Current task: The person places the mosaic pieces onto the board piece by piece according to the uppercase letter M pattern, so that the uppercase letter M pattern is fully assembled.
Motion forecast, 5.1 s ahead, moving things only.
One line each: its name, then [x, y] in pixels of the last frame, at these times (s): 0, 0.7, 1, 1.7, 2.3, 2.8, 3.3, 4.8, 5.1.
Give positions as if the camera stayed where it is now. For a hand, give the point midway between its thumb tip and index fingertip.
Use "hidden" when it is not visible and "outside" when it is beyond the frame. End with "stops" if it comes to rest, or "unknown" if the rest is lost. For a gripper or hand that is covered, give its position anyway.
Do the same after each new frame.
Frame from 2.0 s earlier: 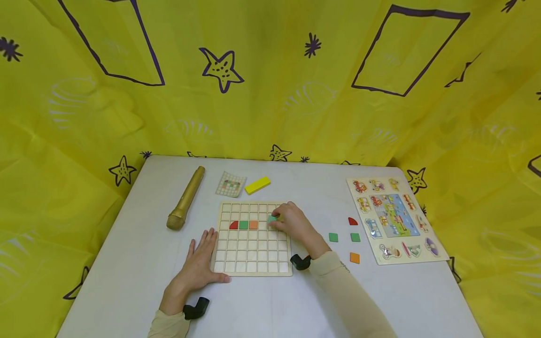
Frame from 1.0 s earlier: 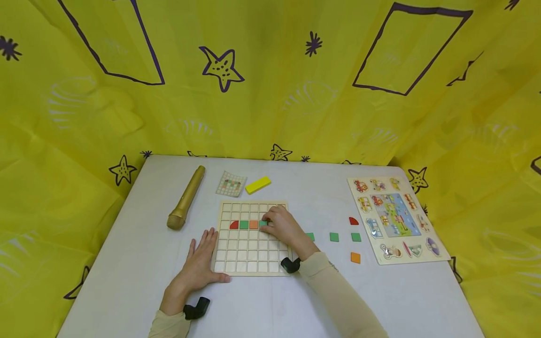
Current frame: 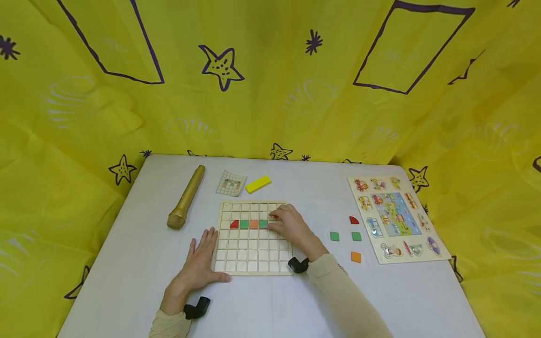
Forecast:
red quarter-circle mosaic tile: [353, 221] [353, 221] [353, 221] [353, 221] [354, 219] [353, 218] [353, 218] [308, 207] [292, 211]
right hand: [272, 221] [310, 209] [329, 207] [361, 213] [358, 220] [357, 221] [356, 220] [309, 208] [292, 215]

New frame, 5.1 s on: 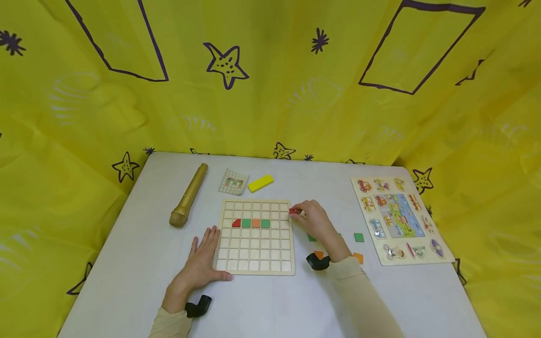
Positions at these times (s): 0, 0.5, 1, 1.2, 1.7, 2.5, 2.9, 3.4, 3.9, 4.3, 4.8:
red quarter-circle mosaic tile: [295, 211] [279, 220] stops
right hand: [295, 215] [279, 224] [277, 225] [277, 225] [278, 225] [311, 220] [314, 226] [316, 236] [317, 238] [316, 236] [314, 232]

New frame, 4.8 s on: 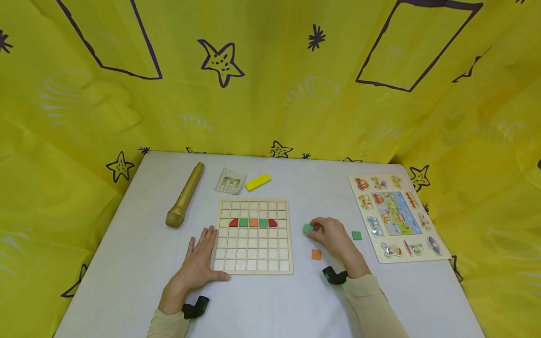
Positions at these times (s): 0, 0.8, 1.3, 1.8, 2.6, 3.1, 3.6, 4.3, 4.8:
green square mosaic tile: [308, 228] [288, 221] [269, 225] [269, 225] [270, 225] [269, 225] [261, 224] [240, 226] [234, 230]
right hand: [312, 231] [291, 225] [279, 217] [275, 223] [274, 226] [273, 227] [265, 226] [244, 228] [237, 232]

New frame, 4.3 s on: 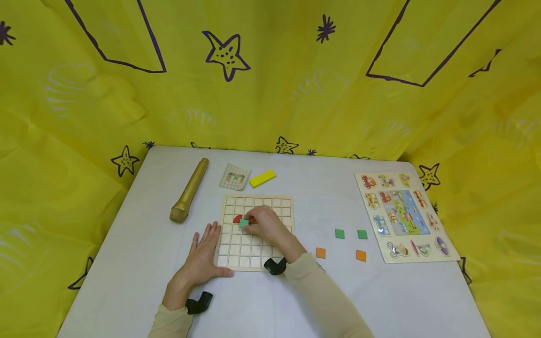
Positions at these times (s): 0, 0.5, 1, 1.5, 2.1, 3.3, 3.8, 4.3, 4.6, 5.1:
right hand: [248, 225] [241, 229] [240, 231] [240, 230] [258, 224] [301, 222] [327, 225] [341, 232] [343, 235] [344, 236]

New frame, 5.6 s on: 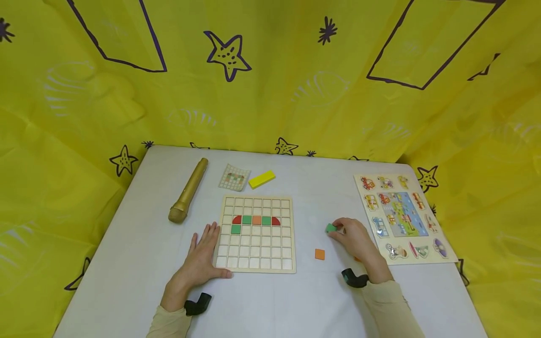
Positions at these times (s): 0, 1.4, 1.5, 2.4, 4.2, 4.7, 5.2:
green square mosaic tile: [330, 228] [277, 215] [273, 217] [256, 227] stops
right hand: [335, 230] [280, 218] [277, 220] [259, 230] [259, 232] [265, 231] [278, 228]

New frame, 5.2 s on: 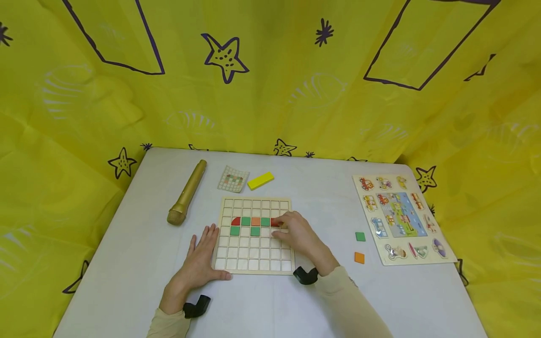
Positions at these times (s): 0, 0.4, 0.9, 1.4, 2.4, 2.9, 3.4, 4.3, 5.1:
right hand: [276, 229] [286, 228] [308, 226] [336, 227] [365, 228] [368, 234] [366, 238] [364, 238] [361, 234]

